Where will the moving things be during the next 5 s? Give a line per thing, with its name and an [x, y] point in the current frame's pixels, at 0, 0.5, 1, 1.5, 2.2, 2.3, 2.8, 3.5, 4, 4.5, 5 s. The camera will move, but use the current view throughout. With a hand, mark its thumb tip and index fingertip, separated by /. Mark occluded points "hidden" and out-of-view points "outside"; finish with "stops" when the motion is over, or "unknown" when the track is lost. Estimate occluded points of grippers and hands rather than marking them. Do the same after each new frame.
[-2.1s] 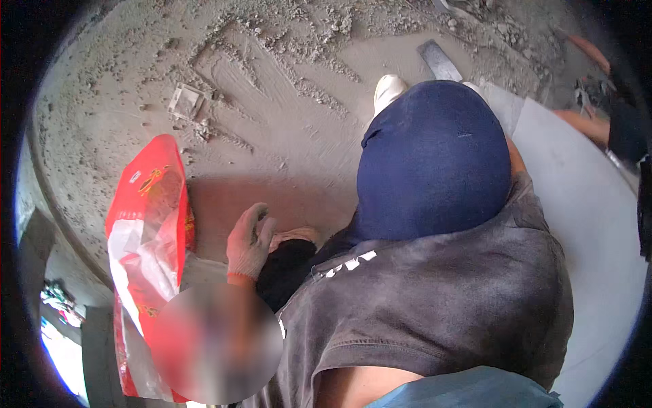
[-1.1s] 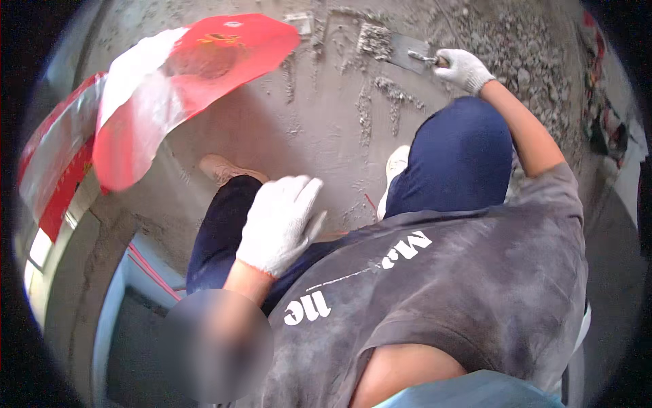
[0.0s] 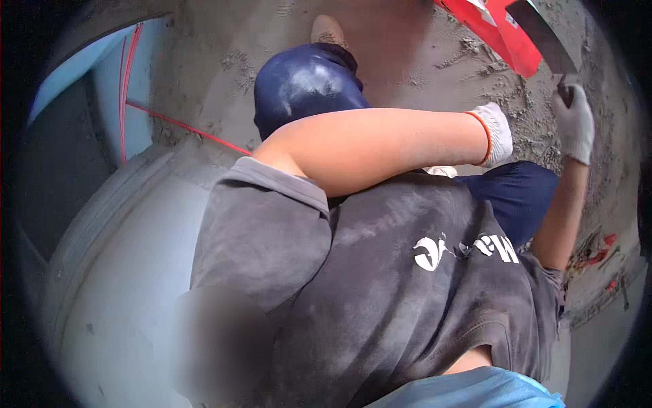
metal trowel: [546, 43] [531, 141] [517, 164] [506, 118] [529, 112] [543, 115] [546, 117] [551, 121] [538, 132] [471, 67] [485, 92]
left hand: [487, 148]/[485, 147] [468, 168]/[487, 155] [453, 171]/[469, 156] [451, 177]/[466, 160] [482, 184]/[493, 169] [494, 182]/[502, 169] [511, 179]/[510, 174] [493, 196]/[495, 187] [446, 187]/[459, 170] [444, 185]/[459, 174] [476, 195]/[489, 183]
right hand: [556, 92]/[565, 86] [514, 138]/[515, 144] [499, 159]/[499, 165] [488, 113]/[488, 118] [512, 116]/[511, 119] [526, 132]/[524, 134] [536, 36]/[542, 41] [538, 124]/[544, 126] [521, 126]/[516, 132] [458, 82]/[466, 88] [478, 120]/[477, 124]

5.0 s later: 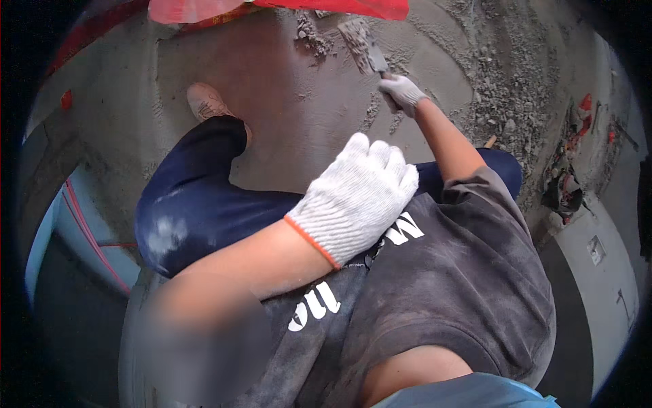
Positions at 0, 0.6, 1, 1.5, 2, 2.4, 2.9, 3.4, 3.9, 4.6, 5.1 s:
metal trowel: [369, 53] [432, 6] [441, 30] [447, 49] [430, 108] [425, 101] [379, 61] [355, 59] [445, 36] outside outside
red and white plastic sack: [260, 7] [260, 7] [260, 7] [260, 7] outside outside outside outside outside outside outside
square white plastic switch plate: [334, 6] [334, 6] [334, 6] [334, 6] [334, 6] [331, 6] [353, 31] [361, 46] [449, 38] outside outside
left hand: [392, 193]/[402, 169] [420, 187]/[425, 175] [421, 177]/[421, 166] [355, 142]/[357, 132] outside [348, 3]/outside [356, 38]/[365, 26] [359, 47]/[369, 33] outside unknown
right hand: [379, 86]/[382, 89] [467, 52]/[475, 58] outside [425, 54]/[429, 59] [409, 107]/[408, 117] [404, 100]/[398, 107] [360, 67]/[359, 74] [346, 66]/[348, 70] [462, 74]/[462, 87] outside outside

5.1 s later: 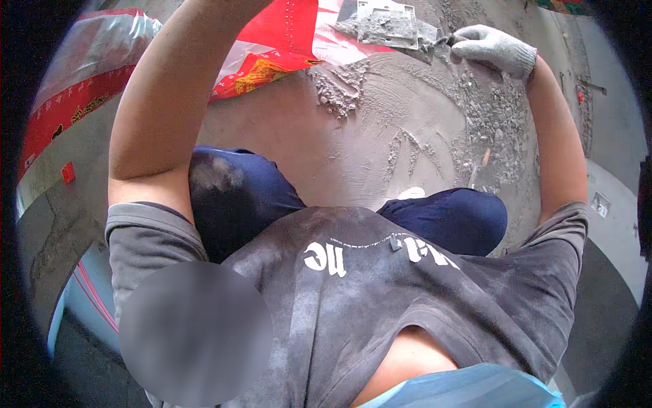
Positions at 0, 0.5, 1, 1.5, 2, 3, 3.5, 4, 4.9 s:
metal trowel: [399, 36] [405, 46] [396, 28] hidden hidden hidden [458, 100] [430, 70] [370, 158]
red and white plastic sack: [280, 43] [276, 49] [278, 46] [298, 22] [293, 59] [284, 30] [284, 30] [275, 30] outside
left hand: outside outside outside outside [383, 16]/[389, 5] [401, 161]/[414, 152] [428, 100]/[447, 86] [386, 69]/[386, 70] [382, 26]/[377, 23]
right hand: [454, 52]/[462, 60] [460, 67]/[466, 69] [442, 34]/[448, 42] outside [406, 150]/[406, 153] [341, 115]/[338, 124] [458, 133]/[458, 144] [454, 110]/[460, 119] [361, 174]/[361, 184]

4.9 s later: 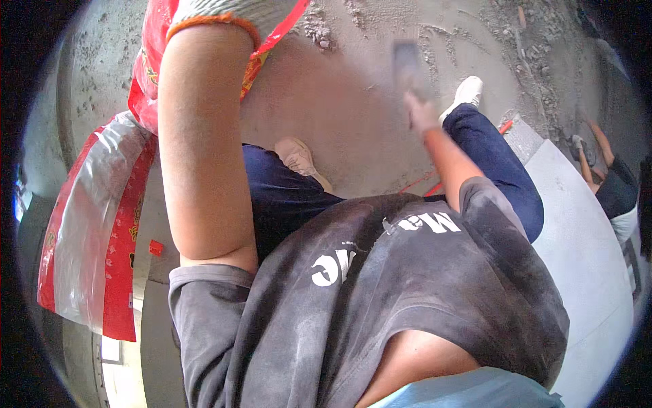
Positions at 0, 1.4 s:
metal trowel: [406, 69] outside
right hand: [406, 91]/[412, 98] [462, 5]/[473, 25]

